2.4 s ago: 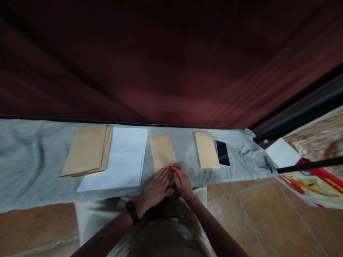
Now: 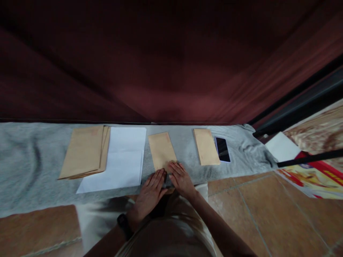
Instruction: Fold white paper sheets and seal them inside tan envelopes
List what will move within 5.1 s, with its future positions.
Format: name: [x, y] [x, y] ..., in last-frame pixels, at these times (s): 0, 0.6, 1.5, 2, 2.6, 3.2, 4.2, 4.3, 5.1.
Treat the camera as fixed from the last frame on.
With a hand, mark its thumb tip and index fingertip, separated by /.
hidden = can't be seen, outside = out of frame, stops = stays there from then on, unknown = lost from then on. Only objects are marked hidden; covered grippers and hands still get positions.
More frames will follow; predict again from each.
left hand: [166, 189]/[166, 174] [165, 185]/[166, 174] [166, 182]/[167, 171] [166, 182]/[167, 170] [164, 180]/[167, 168] [164, 180]/[166, 168] [164, 181]/[166, 170] [164, 178]/[166, 168] [165, 153]/[163, 144]
right hand: [171, 177]/[167, 166] [169, 165]/[166, 156] [165, 146]/[163, 140] [166, 149]/[165, 142] [173, 166]/[171, 157] [173, 166]/[171, 157] [174, 166]/[171, 158] [174, 166]/[171, 158] [175, 169]/[172, 159]

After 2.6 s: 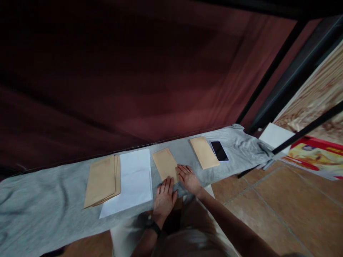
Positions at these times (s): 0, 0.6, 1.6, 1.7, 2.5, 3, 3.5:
left hand: [174, 191]/[174, 180] [174, 191]/[173, 179] [174, 192]/[174, 182] [173, 189]/[173, 180] [169, 167]/[166, 159] [171, 161]/[170, 153] [174, 174]/[177, 165]

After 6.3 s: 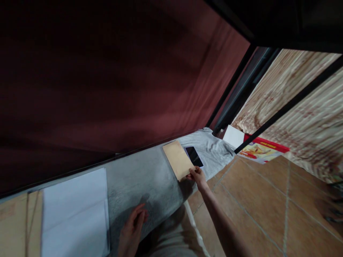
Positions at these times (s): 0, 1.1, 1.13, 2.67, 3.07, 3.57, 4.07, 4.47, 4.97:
white paper sheet: [74, 218] [74, 218] [74, 218] [67, 236] [74, 237] [140, 194] stops
left hand: [144, 212]/[143, 206] [143, 217]/[146, 210] [142, 218]/[146, 211] [101, 256]/[104, 256] outside/[122, 245] [124, 224]/[129, 213] [115, 224]/[121, 210] [129, 216]/[131, 200] [143, 205]/[139, 191]
right hand: [189, 168]/[191, 169] [189, 172]/[190, 170] [187, 173]/[187, 171] [139, 204]/[136, 206] [117, 209]/[114, 212] [159, 183]/[160, 185] [161, 181]/[161, 182] [160, 184]/[160, 173] [148, 199]/[146, 187]

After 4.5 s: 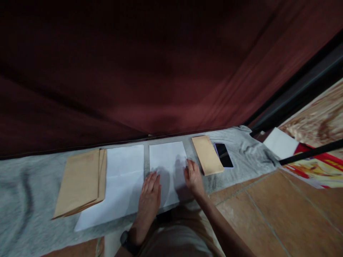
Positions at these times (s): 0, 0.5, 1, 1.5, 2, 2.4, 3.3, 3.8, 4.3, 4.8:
left hand: [158, 187]/[160, 175] [168, 183]/[167, 170] [164, 187]/[158, 173] [171, 200]/[174, 184] [168, 206]/[164, 188] [170, 176]/[168, 164] [165, 159]/[164, 150] [165, 159]/[164, 150] [173, 158]/[172, 149] [162, 163]/[158, 155]
right hand: [186, 170]/[186, 160] [174, 179]/[172, 168] [185, 180]/[185, 168] [172, 196]/[170, 182] [187, 192]/[186, 178] [176, 174]/[174, 163] [173, 150]/[174, 143] [177, 167]/[176, 158] [177, 172]/[177, 162] [177, 172]/[177, 162]

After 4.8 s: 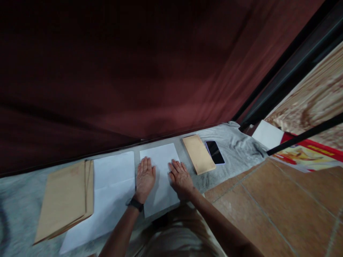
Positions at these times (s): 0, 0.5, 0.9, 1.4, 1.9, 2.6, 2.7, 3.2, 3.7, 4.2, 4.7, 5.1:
white paper sheet: [162, 177] [162, 177] [162, 177] [161, 181] [163, 181] [163, 176] [163, 176] [162, 173] [162, 170] stops
left hand: [154, 168]/[150, 160] [162, 210]/[162, 192] [155, 209]/[162, 195] [152, 215]/[160, 205] [149, 209]/[151, 204] [147, 195]/[147, 196] [147, 193]/[147, 195] [146, 185]/[145, 192] [145, 176]/[145, 183] [145, 172]/[144, 178] stops
right hand: [170, 174]/[169, 164] [171, 175]/[170, 166] [178, 188]/[174, 177] [188, 198]/[179, 193] [187, 195]/[184, 193] [186, 181]/[183, 181] [185, 178]/[182, 178] [181, 170]/[181, 172] [180, 165]/[181, 166] [178, 161]/[180, 160] [173, 168]/[172, 159] [166, 176]/[164, 167]

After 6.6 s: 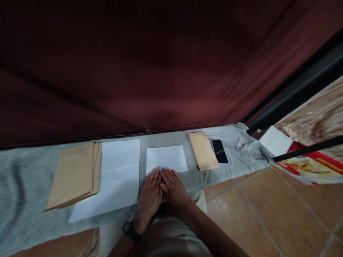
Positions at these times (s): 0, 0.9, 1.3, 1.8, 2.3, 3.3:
left hand: [160, 186]/[162, 172] [159, 187]/[151, 174] [167, 178]/[166, 165] [164, 174]/[166, 162] [160, 174]/[156, 161] [163, 170]/[161, 159]
right hand: [161, 184]/[160, 173] [182, 181]/[183, 169] [177, 178]/[176, 167] [169, 174]/[167, 164] [179, 171]/[180, 160] [170, 168]/[170, 159]

